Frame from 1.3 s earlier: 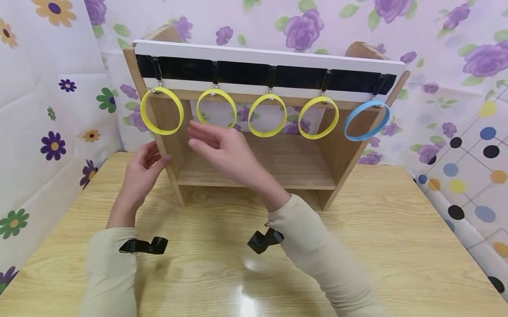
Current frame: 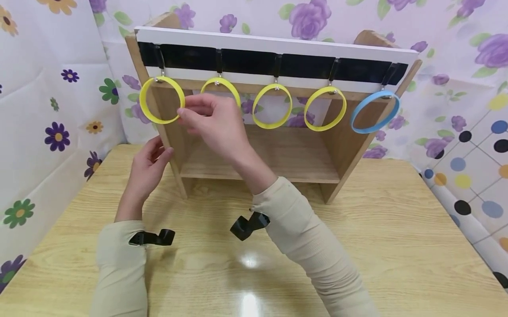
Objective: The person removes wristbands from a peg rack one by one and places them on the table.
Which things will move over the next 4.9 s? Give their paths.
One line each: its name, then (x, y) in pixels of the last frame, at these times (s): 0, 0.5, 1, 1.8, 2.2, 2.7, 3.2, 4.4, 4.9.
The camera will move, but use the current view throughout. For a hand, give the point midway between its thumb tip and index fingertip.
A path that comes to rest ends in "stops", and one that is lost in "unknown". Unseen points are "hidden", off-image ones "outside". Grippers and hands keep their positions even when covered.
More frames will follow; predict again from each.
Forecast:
yellow wristband: (162, 100) (153, 86) (153, 106) (221, 152) (238, 169) (261, 186) (280, 202) (297, 216) (298, 216)
right hand: (179, 110) (175, 95) (178, 113) (235, 152) (250, 167) (269, 182) (291, 198) (304, 212) (306, 208)

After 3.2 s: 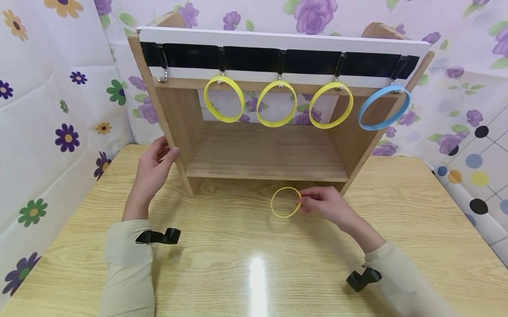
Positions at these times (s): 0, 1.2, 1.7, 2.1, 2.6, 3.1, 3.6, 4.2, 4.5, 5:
yellow wristband: (286, 202) (303, 216) stops
yellow wristband: (224, 99) (224, 99) (224, 99) (224, 99) (224, 99) (224, 99) (224, 99) (224, 99) (222, 100) (213, 92)
right hand: (297, 197) (311, 211) (313, 207) (306, 198) (280, 176) (257, 147) (242, 124) (232, 117) (233, 117) (227, 110)

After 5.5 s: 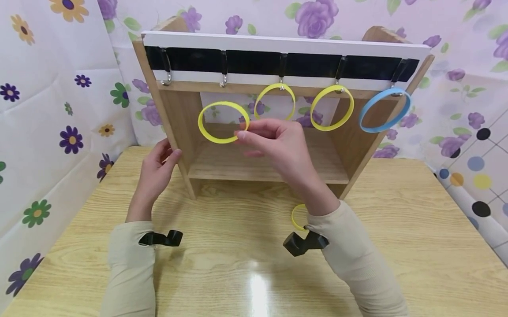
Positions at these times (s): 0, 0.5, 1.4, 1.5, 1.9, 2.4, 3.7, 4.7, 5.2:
yellow wristband: (224, 122) (241, 147) (286, 173) (289, 177) (302, 186) (318, 198) (330, 216) stops
right hand: (236, 134) (253, 153) (296, 174) (299, 176) (309, 184) (326, 194) (336, 213) (341, 205) (328, 192)

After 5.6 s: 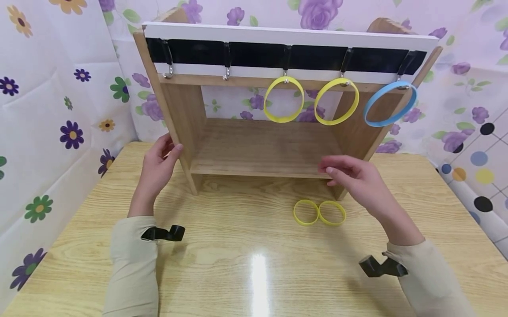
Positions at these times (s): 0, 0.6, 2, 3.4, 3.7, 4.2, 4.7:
yellow wristband: (283, 100) (283, 100) (284, 99) (286, 136) (301, 145) (320, 160) (335, 175)
right hand: (319, 166) (300, 137) (281, 116) (292, 142) (305, 150) (325, 161) (341, 171)

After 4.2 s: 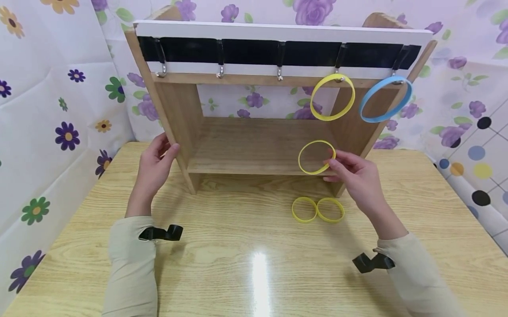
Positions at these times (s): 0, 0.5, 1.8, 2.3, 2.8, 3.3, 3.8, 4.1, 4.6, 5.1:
yellow wristband: (317, 158) (332, 172) (361, 201) (358, 210) stops
right hand: (322, 158) (339, 168) (367, 195) (363, 204) (363, 207) (363, 206) (365, 193) (360, 184) (347, 165) (325, 142)

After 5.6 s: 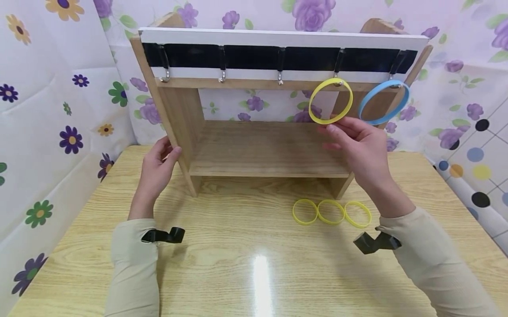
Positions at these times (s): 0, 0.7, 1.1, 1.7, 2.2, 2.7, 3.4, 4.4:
yellow wristband: (331, 101) (329, 97) (325, 95) (309, 122) (308, 143) (306, 175) (309, 208) (309, 237)
right hand: (321, 124) (327, 116) (326, 112) (315, 129) (317, 147) (316, 172) (318, 203) (316, 227)

